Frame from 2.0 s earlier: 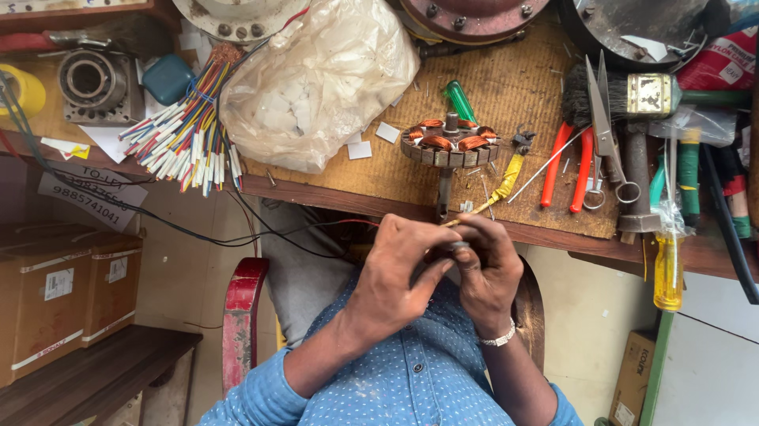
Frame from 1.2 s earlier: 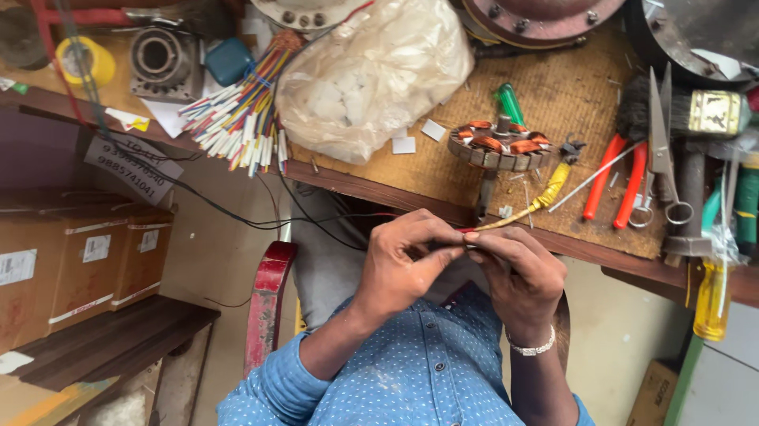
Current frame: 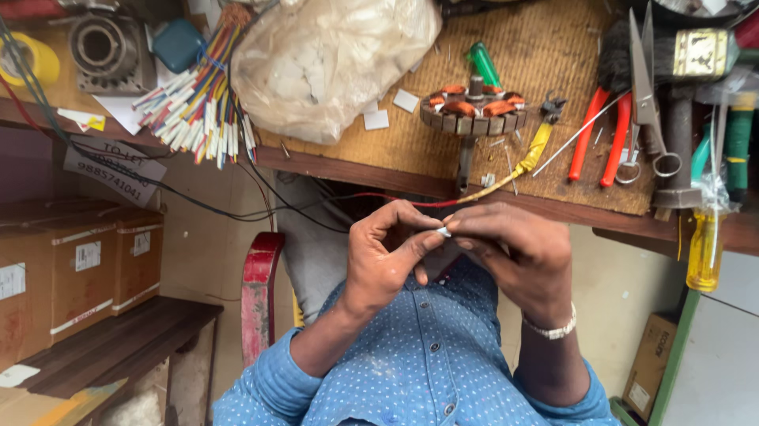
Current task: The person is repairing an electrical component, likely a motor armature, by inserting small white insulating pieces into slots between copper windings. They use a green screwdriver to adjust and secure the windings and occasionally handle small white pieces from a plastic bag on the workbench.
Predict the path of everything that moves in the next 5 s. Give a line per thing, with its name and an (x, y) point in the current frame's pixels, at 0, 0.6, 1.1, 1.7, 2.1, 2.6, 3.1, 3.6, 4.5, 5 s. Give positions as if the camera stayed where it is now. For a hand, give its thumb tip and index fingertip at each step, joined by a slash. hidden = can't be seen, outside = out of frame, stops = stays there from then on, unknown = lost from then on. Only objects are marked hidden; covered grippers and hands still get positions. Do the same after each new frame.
motor armature with copper windings: (473, 111) (473, 111) (473, 111) (473, 111) (473, 111) (473, 111) (482, 94) (471, 100) (463, 103) (465, 102)
small white insulating piece: (445, 232) (440, 225) (437, 231) (432, 238) (426, 228) (530, 195) (579, 139) (523, 104) (484, 115) (474, 113)
left hand: (438, 233)/(439, 226) (433, 229)/(435, 219) (425, 226)/(427, 213) (425, 241)/(427, 232) (422, 229)/(418, 228) (485, 209)/(476, 136) (500, 119)/(498, 14) (483, 119)/(494, 45) (470, 118)/(474, 78) (463, 116)/(473, 79)
right hand: (455, 238)/(457, 225) (442, 224)/(456, 213) (438, 227)/(443, 214) (443, 236)/(446, 233) (432, 228)/(435, 226) (537, 197)/(523, 184) (586, 138)/(618, 112) (532, 107)/(546, 96) (504, 110)/(498, 104) (497, 113)/(488, 102)

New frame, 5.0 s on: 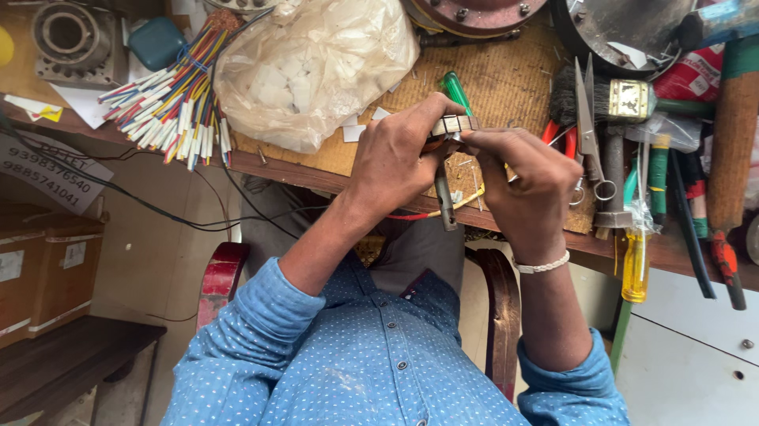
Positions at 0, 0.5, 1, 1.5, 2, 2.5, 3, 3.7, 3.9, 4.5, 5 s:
motor armature with copper windings: (441, 129) (445, 138) (448, 142) (439, 149) (436, 150) (442, 152) (436, 163) (431, 176) (431, 178) (432, 177) (435, 166)
small white insulating piece: (455, 138) (452, 146) (450, 151) (448, 157) hidden hidden hidden hidden hidden hidden hidden
left hand: (443, 141)/(454, 109) (444, 143)/(452, 117) (437, 147)/(451, 116) (434, 161)/(442, 121) (439, 161)/(441, 121) (440, 167)/(449, 126) (443, 169)/(467, 147) (451, 199)/(453, 162) (440, 193)/(453, 162) (435, 194)/(453, 160) (443, 193)/(458, 148)
right hand: (475, 141)/(469, 130) (472, 148)/(462, 145) (467, 156)/(450, 148) (447, 172)/(466, 150) (449, 158)/(460, 161) (449, 163)/(460, 161) (453, 176)/(469, 140) (457, 182)/(467, 156) (455, 184)/(467, 157) (454, 184)/(466, 155) (458, 178)/(472, 146)

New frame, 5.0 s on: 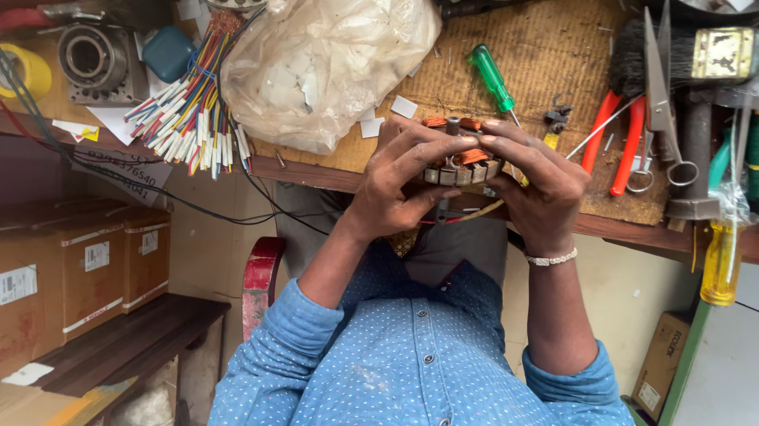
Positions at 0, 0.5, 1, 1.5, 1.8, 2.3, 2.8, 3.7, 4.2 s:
green screwdriver: (496, 85) (496, 85) (496, 85) (608, 70) (601, 185) (542, 207) (518, 191) (550, 163) (563, 151)
left hand: (457, 191)/(468, 142) (462, 181)/(467, 147) (457, 182)/(456, 149) (454, 186)/(443, 153) (453, 185)/(445, 161) (453, 177)/(455, 165) (452, 178)/(456, 167) stops
right hand: (475, 172)/(490, 135) (472, 173)/(488, 134) (528, 70)/(539, 53) (578, 73)/(603, 36) (578, 180)/(670, 141) (521, 197)/(569, 190) (488, 192)/(522, 165) (519, 165)/(547, 148) (539, 158)/(566, 131)

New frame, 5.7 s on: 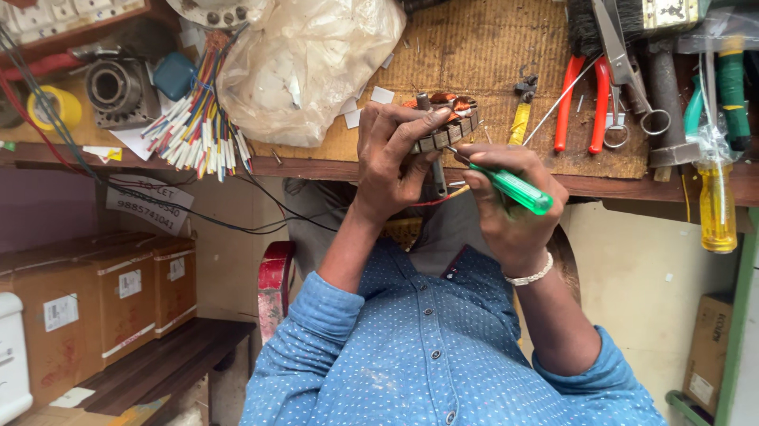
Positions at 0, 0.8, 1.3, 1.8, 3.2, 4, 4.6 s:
green screwdriver: (508, 183) (525, 159) (504, 179) (485, 192) (429, 22) stops
steel scissors: (620, 65) (620, 65) (620, 65) (620, 65) (609, 66) (618, 69) (609, 83)
left hand: (439, 145)/(443, 109) (439, 150)/(443, 114) (436, 150)/(444, 117) (438, 146)/(443, 113) (423, 135)/(469, 121) (299, 102)/(274, 74) (284, 88)/(276, 81)
right hand: (461, 164)/(474, 153) (490, 152)/(497, 137) (479, 167)/(493, 151) (472, 171)/(482, 161) (641, 107)/(633, 98) (657, 124)/(649, 113) (693, 129)/(683, 117)

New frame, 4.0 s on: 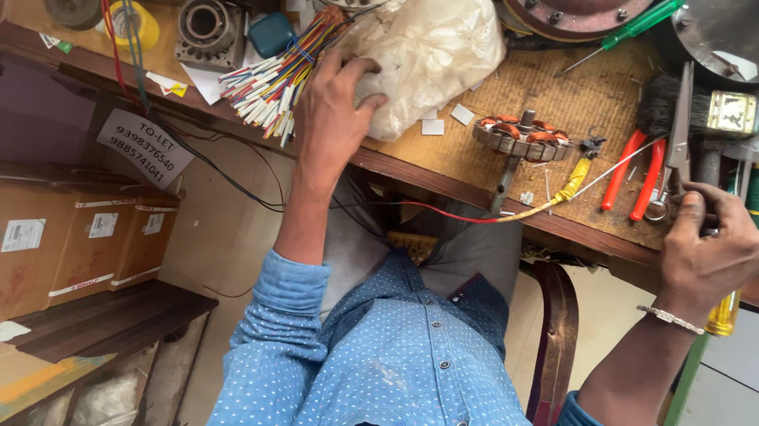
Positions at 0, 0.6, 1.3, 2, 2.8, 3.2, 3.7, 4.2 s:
small white insulating piece: hidden hidden (378, 155) (456, 267) (452, 249) (447, 242) (469, 238) (490, 246)
left hand: (384, 97)/(371, 65) (376, 80)/(368, 72) (379, 156)/(371, 136) (451, 270)/(451, 263) (444, 251)/(443, 243) (446, 241)/(443, 236) (463, 248)/(466, 230) (484, 243)/(487, 231)
right hand: (692, 204)/(687, 192) (719, 216)/(712, 204) (652, 240)/(639, 235) (465, 270)/(468, 266) (456, 255)/(463, 241) (449, 243)/(451, 236) (486, 247)/(479, 240) (487, 248)/(495, 230)

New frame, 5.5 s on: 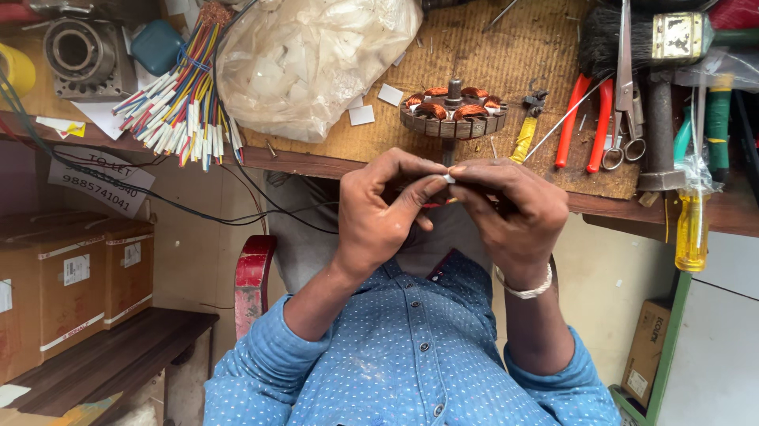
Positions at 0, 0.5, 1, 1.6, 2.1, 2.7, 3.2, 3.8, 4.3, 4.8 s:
motor armature with copper windings: (453, 114) (453, 114) (453, 114) (453, 114) (453, 114) (453, 114) (461, 104) (460, 106) (454, 98) (445, 99)
small white insulating piece: (448, 179) (450, 183) (442, 194) (449, 243) (441, 219) (508, 194) (566, 133) (492, 133) (474, 128) (480, 123)
left hand: (438, 179)/(439, 167) (445, 186)/(440, 181) (446, 201)/(444, 180) (439, 255)/(440, 233) (436, 222)/(422, 218) (475, 201)/(450, 155) (471, 116)/(471, 28) (474, 119)/(480, 7) (463, 113)/(462, 64) (454, 111)/(462, 74)
right hand: (454, 181)/(464, 170) (455, 180)/(466, 174) (452, 197)/(466, 184) (455, 237)/(457, 232) (447, 216)/(447, 213) (515, 188)/(506, 183) (569, 143)/(574, 117) (499, 127)/(511, 131) (477, 128)/(495, 122) (485, 120)/(502, 119)

